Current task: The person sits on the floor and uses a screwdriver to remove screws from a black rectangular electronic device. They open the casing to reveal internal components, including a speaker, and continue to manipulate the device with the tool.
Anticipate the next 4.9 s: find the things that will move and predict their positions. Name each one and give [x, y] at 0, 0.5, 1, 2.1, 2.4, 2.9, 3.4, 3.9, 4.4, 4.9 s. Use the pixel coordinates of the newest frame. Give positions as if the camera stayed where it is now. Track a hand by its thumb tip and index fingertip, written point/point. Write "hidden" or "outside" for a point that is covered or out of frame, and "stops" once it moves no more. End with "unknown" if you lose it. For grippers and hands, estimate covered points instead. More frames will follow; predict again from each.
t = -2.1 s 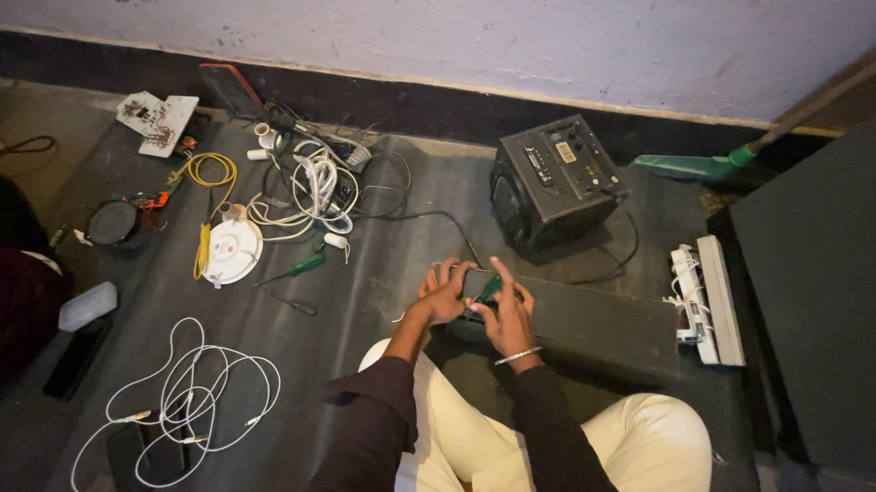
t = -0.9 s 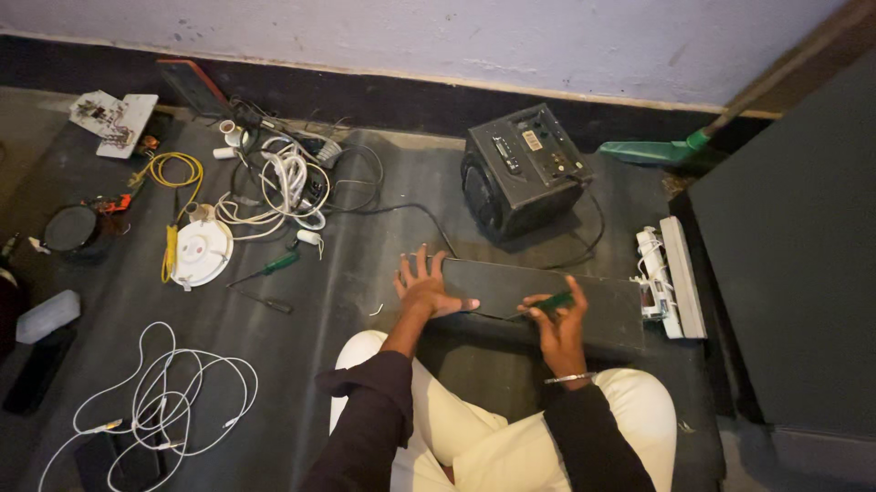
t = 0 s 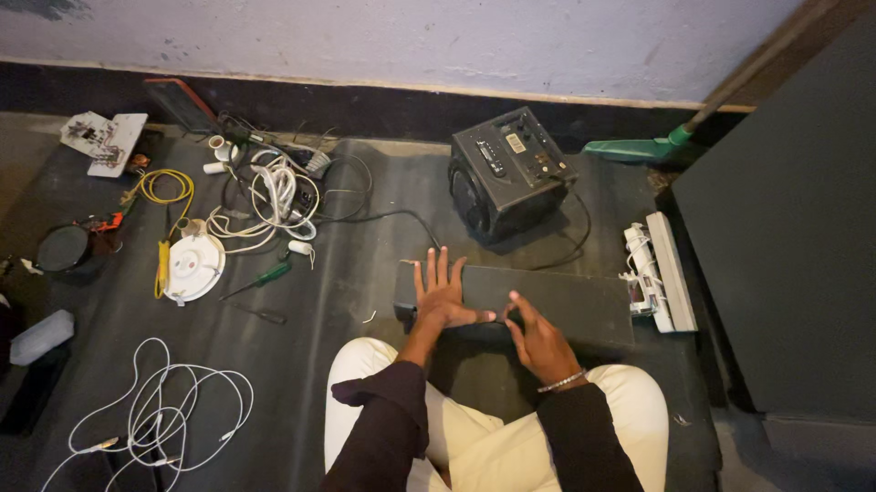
green-handled screwdriver: [512, 313] [514, 311] [521, 314] [540, 307] [533, 317] [531, 309] [529, 299] [541, 296] [513, 317] [507, 314]
left hand: [492, 321]/[458, 257] [492, 326]/[458, 258] [494, 328]/[460, 257] [490, 327]/[456, 257] [492, 326]/[457, 256] [493, 327]/[460, 256] [490, 336]/[459, 255] [489, 337]/[460, 254] [465, 330]/[460, 255] [464, 330]/[460, 255]
right hand: [511, 324]/[521, 289] [519, 321]/[512, 285] [514, 321]/[523, 295] [530, 319]/[549, 285] [527, 322]/[539, 300] [526, 319]/[536, 290] [526, 299]/[536, 274] [540, 296]/[548, 271] [512, 324]/[515, 307] [499, 319]/[501, 305]

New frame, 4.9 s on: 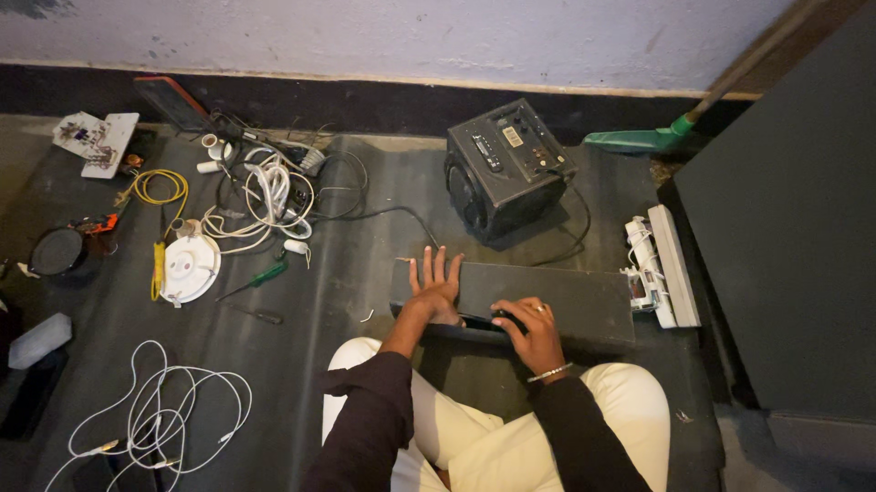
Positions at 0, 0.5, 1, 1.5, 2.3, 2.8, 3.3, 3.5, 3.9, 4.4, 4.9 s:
green-handled screwdriver: [504, 316] [505, 311] [531, 303] [518, 293] [523, 293] [522, 293] [523, 291] [520, 289] [523, 297] stops
left hand: [461, 330]/[456, 254] [463, 334]/[456, 252] [462, 332]/[457, 252] [500, 351]/[494, 331] [483, 360]/[488, 348] [477, 351]/[482, 348] [473, 349]/[477, 343] [470, 353]/[476, 346] [473, 369]/[480, 351] [522, 365]/[500, 339] [519, 357]/[505, 337]
right hand: [495, 320]/[497, 306] [490, 315]/[494, 309] [543, 296]/[540, 292] [521, 302]/[533, 298] [525, 300]/[536, 297] [526, 301]/[536, 297] [527, 298]/[535, 293] [528, 298]/[529, 285] [532, 298]/[543, 289] [532, 296]/[537, 289] [529, 297]/[535, 289]

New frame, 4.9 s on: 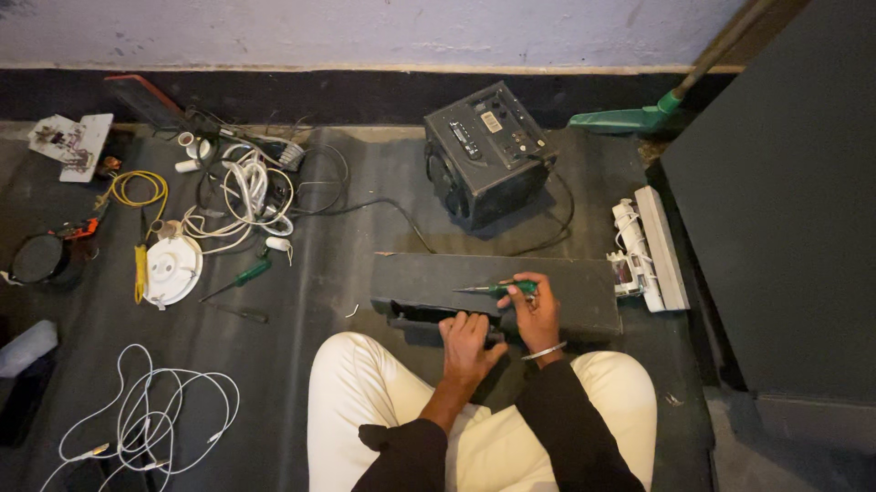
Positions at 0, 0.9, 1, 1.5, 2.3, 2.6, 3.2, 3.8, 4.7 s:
left hand: [504, 347]/[488, 328] [469, 349]/[452, 322] [463, 342]/[445, 320] [467, 336]/[438, 292] [465, 344]/[441, 297] [469, 355]/[450, 335] [444, 340]/[446, 327] [456, 338]/[456, 320] [409, 307]/[401, 315]

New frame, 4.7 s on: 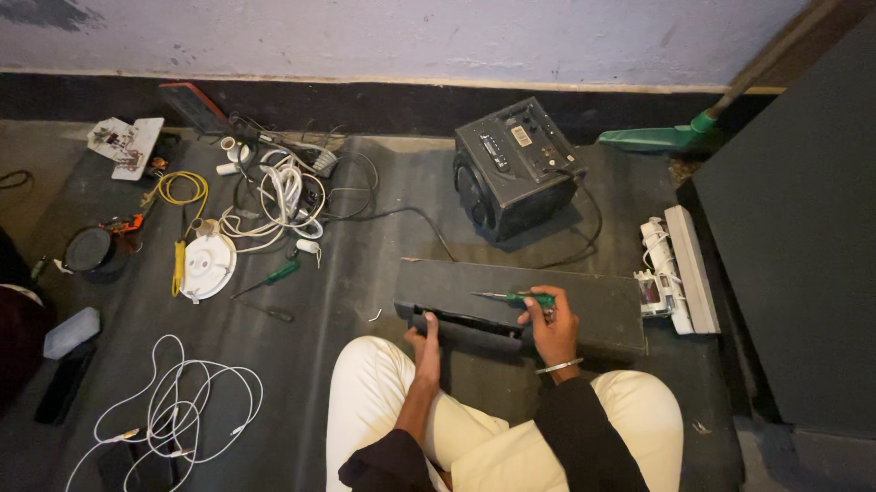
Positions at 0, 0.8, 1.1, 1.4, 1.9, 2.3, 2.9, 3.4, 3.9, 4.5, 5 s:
green-handled screwdriver: [520, 298] [519, 297] [522, 297] [520, 297] [522, 297] [546, 281] [550, 279] [524, 290] [512, 306] [510, 315] [486, 344]
black speaker grille cover: [465, 332] [468, 344] [464, 360] [462, 362] [467, 366] [468, 377] [502, 317] [490, 323] [488, 326] [475, 334] [468, 337]
left hand: [428, 314]/[419, 322] [460, 329]/[435, 318] [511, 390]/[493, 354] [508, 413]/[495, 376] [510, 430]/[502, 403] [489, 418]/[509, 393] [469, 385]/[488, 354] [458, 352]/[441, 331] [467, 354]/[463, 330] [459, 345]/[450, 323] [464, 345]/[449, 323]
right hand: [528, 299]/[534, 291] [527, 298]/[534, 290] [529, 297]/[534, 289] [528, 297]/[534, 289] [530, 296]/[534, 288] [562, 289]/[562, 284] [560, 290]/[566, 284] [527, 300]/[537, 291] [522, 312]/[528, 297] [508, 315]/[529, 305] [470, 345]/[475, 330]

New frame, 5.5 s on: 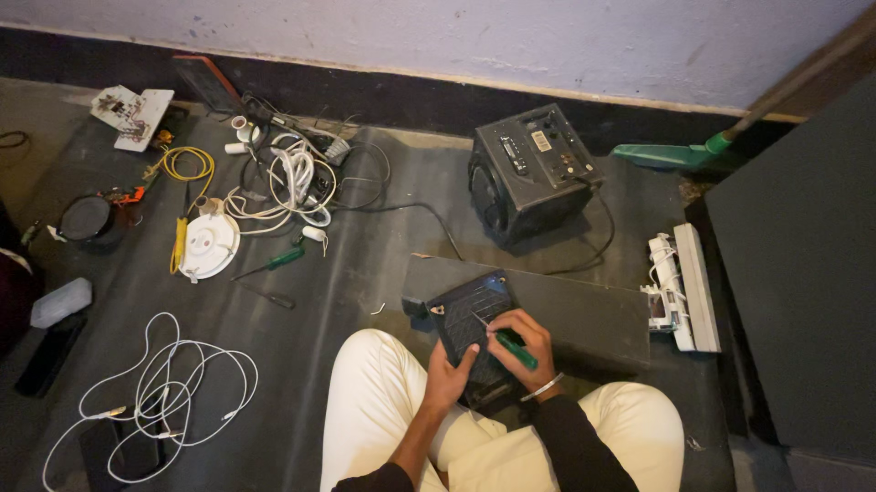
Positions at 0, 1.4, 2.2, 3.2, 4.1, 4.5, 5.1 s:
green-handled screwdriver: [508, 343] [517, 349] [526, 353] [520, 352] [499, 348] stops
black speaker grille cover: [480, 338] [491, 340] [492, 351] stops
left hand: [475, 346]/[469, 330] [479, 351]/[474, 333] [478, 348]/[482, 336] [474, 345]/[480, 337] [457, 336]/[437, 315] [451, 332]/[442, 323] [445, 332]/[436, 322]
right hand: [492, 338]/[495, 328] [493, 337]/[504, 335] [490, 333]/[504, 335] [490, 333]/[499, 332] [476, 344]/[475, 324] [475, 350]/[473, 332] [475, 348]/[471, 334]

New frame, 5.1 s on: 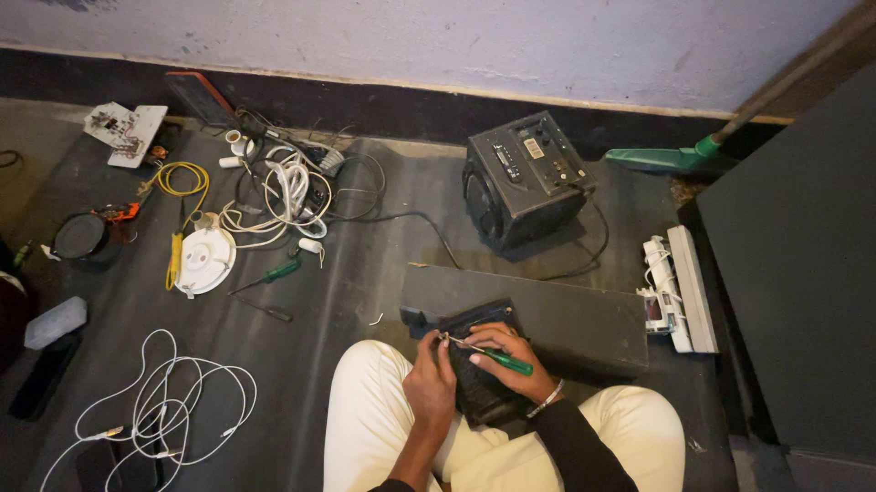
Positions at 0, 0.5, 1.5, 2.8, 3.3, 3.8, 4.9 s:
green-handled screwdriver: [498, 358] [496, 359] [502, 358] [557, 313] [559, 312] [557, 316] [549, 318]
black speaker grille cover: [486, 364] [485, 364] [485, 363] [500, 319] [501, 318] [495, 322] [495, 329]
left hand: [443, 343]/[434, 333] [441, 345]/[435, 339] [436, 348]/[435, 343] [445, 256]/[446, 248] [478, 275]/[467, 263] [475, 267]/[467, 268] [488, 276]/[479, 267]
right hand: [474, 358]/[469, 343] [473, 359]/[468, 344] [478, 355]/[473, 338] [534, 304]/[550, 284] [535, 304]/[548, 284] [527, 311]/[539, 290] [524, 312]/[531, 295]

